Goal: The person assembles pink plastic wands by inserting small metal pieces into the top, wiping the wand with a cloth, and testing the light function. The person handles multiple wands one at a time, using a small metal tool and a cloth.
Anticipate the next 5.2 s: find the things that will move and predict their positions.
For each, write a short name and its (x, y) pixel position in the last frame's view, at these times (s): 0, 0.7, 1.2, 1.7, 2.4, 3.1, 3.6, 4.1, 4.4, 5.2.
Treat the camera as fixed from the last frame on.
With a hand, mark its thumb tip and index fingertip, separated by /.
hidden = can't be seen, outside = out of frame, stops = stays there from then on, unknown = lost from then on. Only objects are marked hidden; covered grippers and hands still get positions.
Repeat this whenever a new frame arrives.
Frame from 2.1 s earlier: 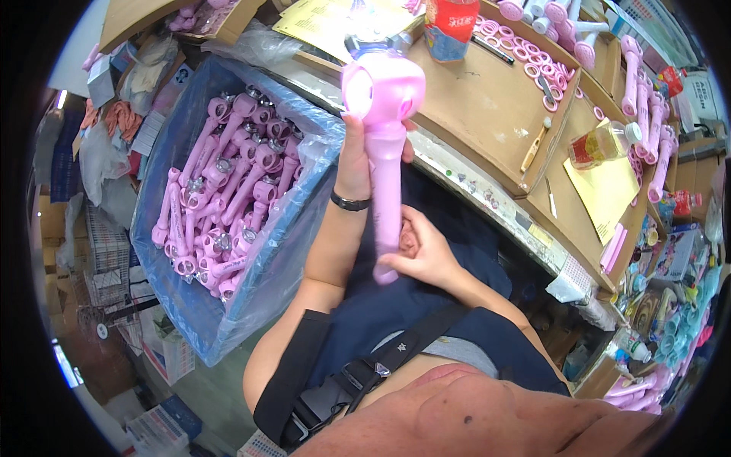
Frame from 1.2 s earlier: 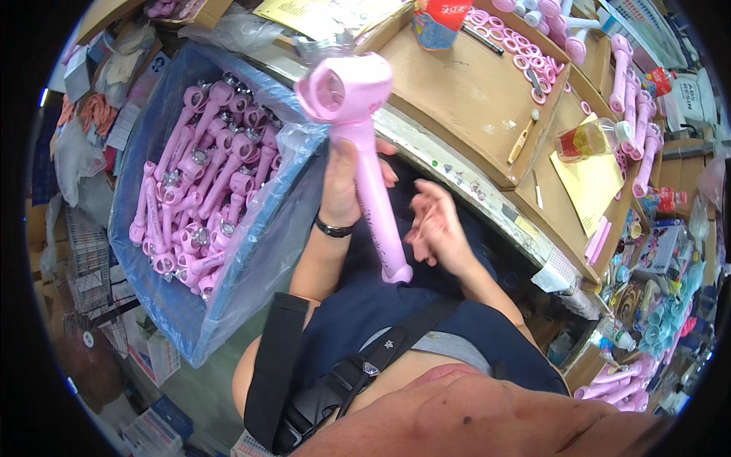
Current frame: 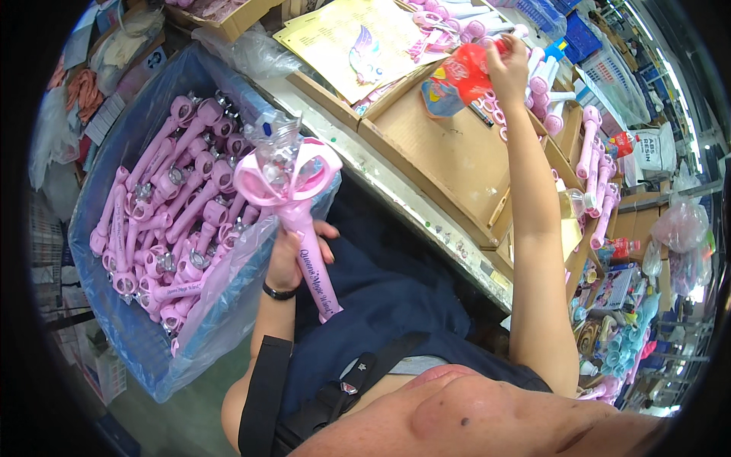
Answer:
pink plastic wand with silver crown: (298, 223) (256, 176) (284, 177) (290, 183) (300, 186) (298, 197) (308, 195) (306, 190) (305, 195) (324, 186)
salmon-colored cloth: hidden hidden hidden (388, 266) (403, 281) (406, 291) (399, 285) (416, 280) (420, 270) (392, 289)
plastic bottle with red label: (459, 80) (504, 73) (445, 77) (447, 96) stops
left hand: (288, 235)/(317, 213) (247, 159)/(262, 147) (283, 166)/(283, 156) (291, 171)/(291, 167) (302, 178)/(299, 173) (306, 188)/(300, 176) (305, 187)/(308, 177) (309, 183)/(300, 172) (297, 190)/(299, 161) (339, 188)/(331, 176)
right hand: (493, 46)/(506, 39) (535, 86)/(526, 73) (478, 35)/(491, 23) (382, 271)/(385, 261) (394, 276)/(399, 268) (395, 296)/(400, 283) (392, 297)/(396, 289) (397, 296)/(414, 275) (396, 272)/(392, 251) (391, 302)/(393, 295)

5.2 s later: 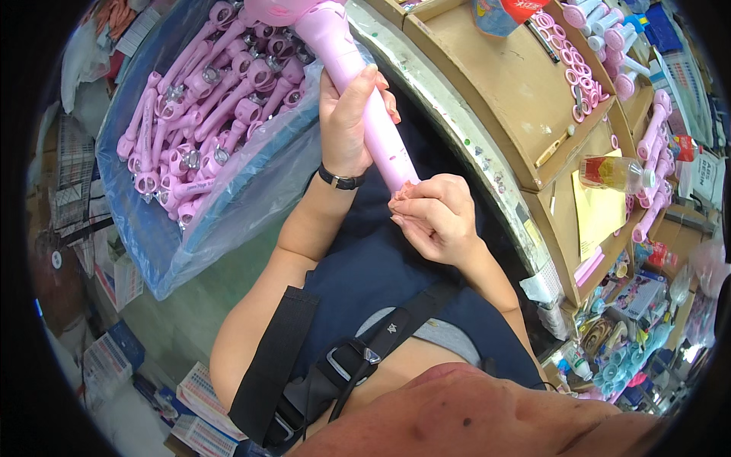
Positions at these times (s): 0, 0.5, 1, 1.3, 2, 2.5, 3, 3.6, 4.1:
pink plastic wand with silver crown: (348, 69) (362, 71) (407, 107) (458, 139) (472, 164) (442, 135) (455, 149) (454, 139) (456, 140)
salmon-colored cloth: (403, 195) (545, 118) (541, 111) stops
small white-handled metal tool: (552, 200) (552, 200) (552, 200) (557, 203) (564, 148) (537, 156) (538, 132) (516, 155) (507, 151)
left hand: (364, 72)/(359, 61) (318, 85)/(386, 59) (387, 58)/(432, 85) (462, 91)/(478, 121) (503, 171)/(503, 114) (443, 77)/(500, 125) (459, 109)/(494, 154) (459, 88)/(488, 124) (466, 95)/(479, 124)
right hand: (404, 218)/(407, 208) (563, 99)/(552, 95) (558, 208)/(561, 207) (558, 208)/(563, 213) (521, 140)/(549, 153) (508, 144)/(530, 149) (504, 136)/(525, 118) (521, 167)/(533, 162) (514, 167)/(524, 163)

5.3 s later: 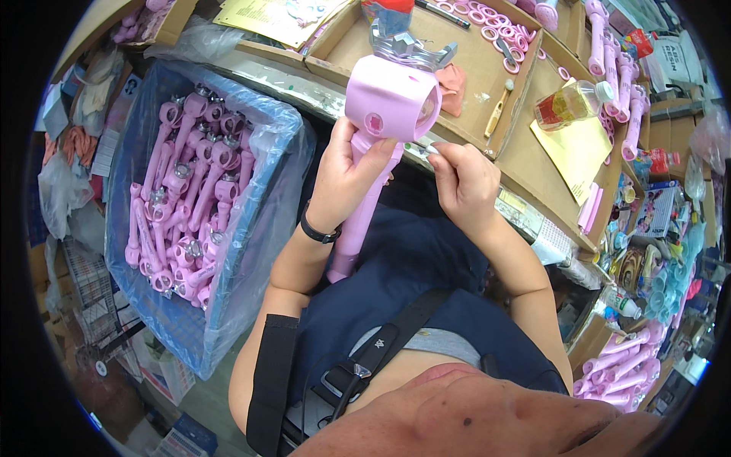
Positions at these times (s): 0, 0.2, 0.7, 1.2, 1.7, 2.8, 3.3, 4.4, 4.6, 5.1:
left hand: (388, 138)/(380, 118) (390, 142)/(377, 124) (388, 136)/(373, 121) (378, 120)/(388, 124) (368, 116)/(393, 133) (402, 143)/(381, 103) (409, 156)/(379, 102) (380, 132)/(375, 111) (377, 132)/(375, 112) (388, 142)/(371, 112)
right hand: (429, 156)/(439, 151) (436, 148)/(438, 150) (422, 150)/(435, 148) (426, 146)/(433, 146) (428, 155)/(438, 153) (430, 149)/(426, 163) (432, 154)/(435, 148) (428, 152)/(428, 151) (426, 154)/(431, 149) (428, 150)/(427, 157)

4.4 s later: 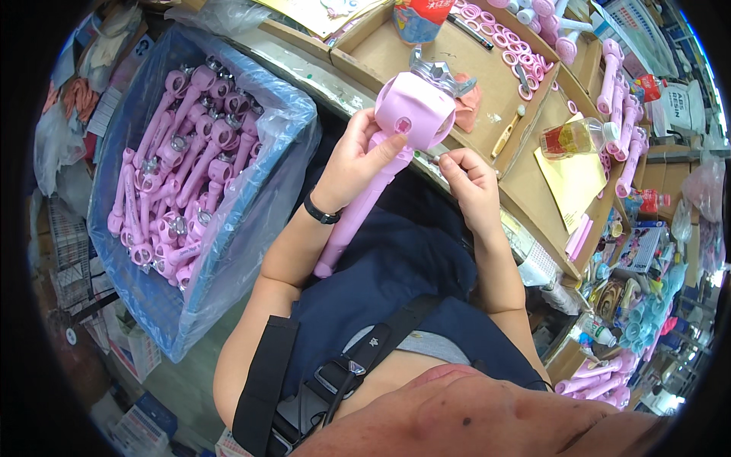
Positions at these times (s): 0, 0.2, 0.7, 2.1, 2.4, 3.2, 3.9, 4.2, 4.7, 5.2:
pink plastic wand with silver crown: (389, 158) (389, 158) (388, 159) (363, 104) (382, 110) (373, 123) (374, 124) (378, 121) (373, 129) (385, 139)
small white-handled metal tool: (435, 158) (435, 158) (435, 164) (415, 201) (416, 209) (417, 225) (422, 222) (420, 220) (423, 225) (471, 209)
left hand: (400, 137)/(395, 115) (397, 136)/(394, 116) (407, 147)/(391, 115) (365, 100)/(381, 78) (400, 134)/(396, 99) (337, 123)/(379, 80) (320, 103)/(384, 83) (356, 85)/(321, 60) (339, 99)/(328, 65) (330, 97)/(387, 85)
right hand: (440, 163)/(439, 162) (438, 165)/(444, 161) (441, 161)/(437, 167) (376, 211)/(403, 197) (383, 210)/(410, 202) (385, 229)/(411, 217) (388, 230)/(416, 219) (392, 229)/(416, 214) (390, 243)/(411, 216) (527, 189)/(531, 192)

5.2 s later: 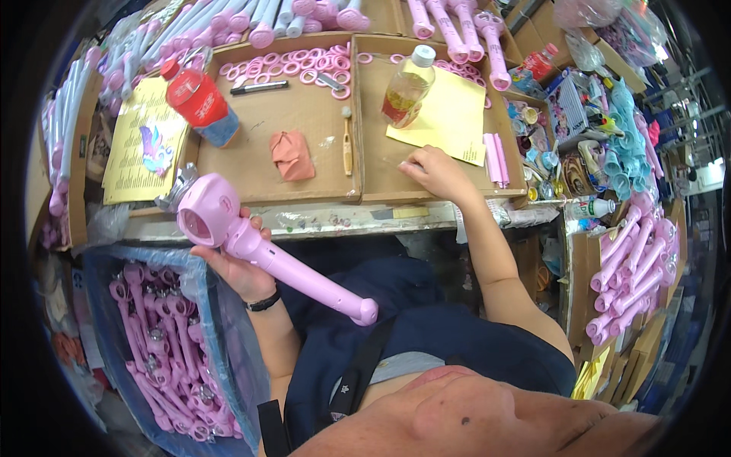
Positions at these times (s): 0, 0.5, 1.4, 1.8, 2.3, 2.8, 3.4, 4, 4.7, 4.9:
pink plastic wand with silver crown: (251, 246) (259, 238) (263, 242) (262, 240) (263, 243) (262, 242) (253, 241) (241, 251) (235, 280) (234, 280)
small white-handled metal tool: (371, 228) (399, 183) stops
clear printed sticker: hidden (469, 147) (454, 140) (452, 138) (450, 143) (449, 144) (491, 143) (349, 196) (297, 240) (299, 239)
blank yellow backing sheet: (445, 114) (445, 114) (425, 99) (424, 100) (425, 102) (423, 101) (421, 114) stops
left hand: (191, 254)/(222, 205) (194, 242)/(226, 197) (199, 244)/(227, 199) (200, 244)/(230, 199) (200, 245)/(229, 200) (202, 245)/(228, 200) (196, 250)/(216, 203) (211, 300)/(191, 251) (231, 335)/(185, 289) unknown
right hand: (407, 168)/(416, 165) (464, 159)/(467, 133) (447, 144)/(449, 129) (447, 144)/(449, 125) (447, 144)/(449, 129) (448, 145)/(449, 132) (496, 137)/(494, 150) (383, 195)/(386, 186) (313, 224)/(316, 217) (312, 223)/(318, 216)

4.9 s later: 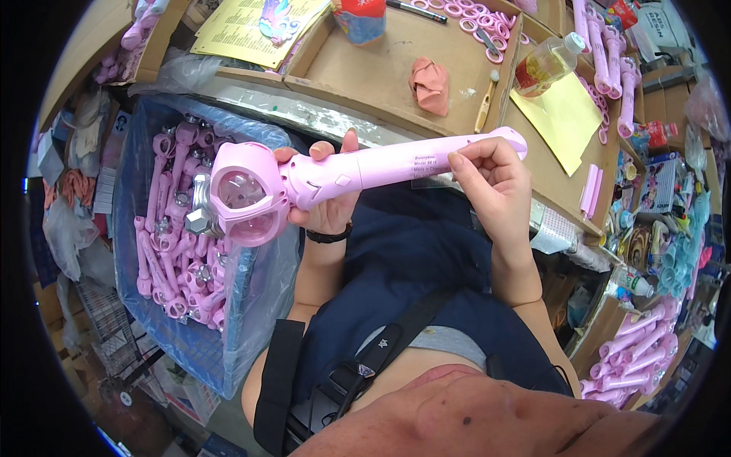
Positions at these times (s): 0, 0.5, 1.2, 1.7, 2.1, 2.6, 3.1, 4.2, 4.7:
pink plastic wand with silver crown: (334, 176) (330, 174) (326, 173) (353, 62) (357, 85) (370, 77) (627, 53) hidden hidden
clear printed sticker: (431, 167) (429, 167) (420, 163) (394, 132) (386, 155) (396, 142) (620, 83) hidden hidden
blank yellow backing sheet: (561, 118) (561, 118) (561, 118) (561, 118) (561, 118) (561, 118) (561, 118) (553, 100) (560, 101)
white-capped bottle of yellow liquid: (546, 64) (546, 64) (546, 64) (546, 64) (546, 64) (546, 64) (546, 64) (546, 64) (530, 58)
right hand: (454, 158)/(460, 155) (453, 159)/(459, 155) (456, 159)/(491, 120) (406, 179)/(419, 149) (384, 224)/(385, 195) (394, 201)/(404, 170) (585, 109)/(585, 97) (540, 154)/(548, 136) (565, 163)/(570, 154)

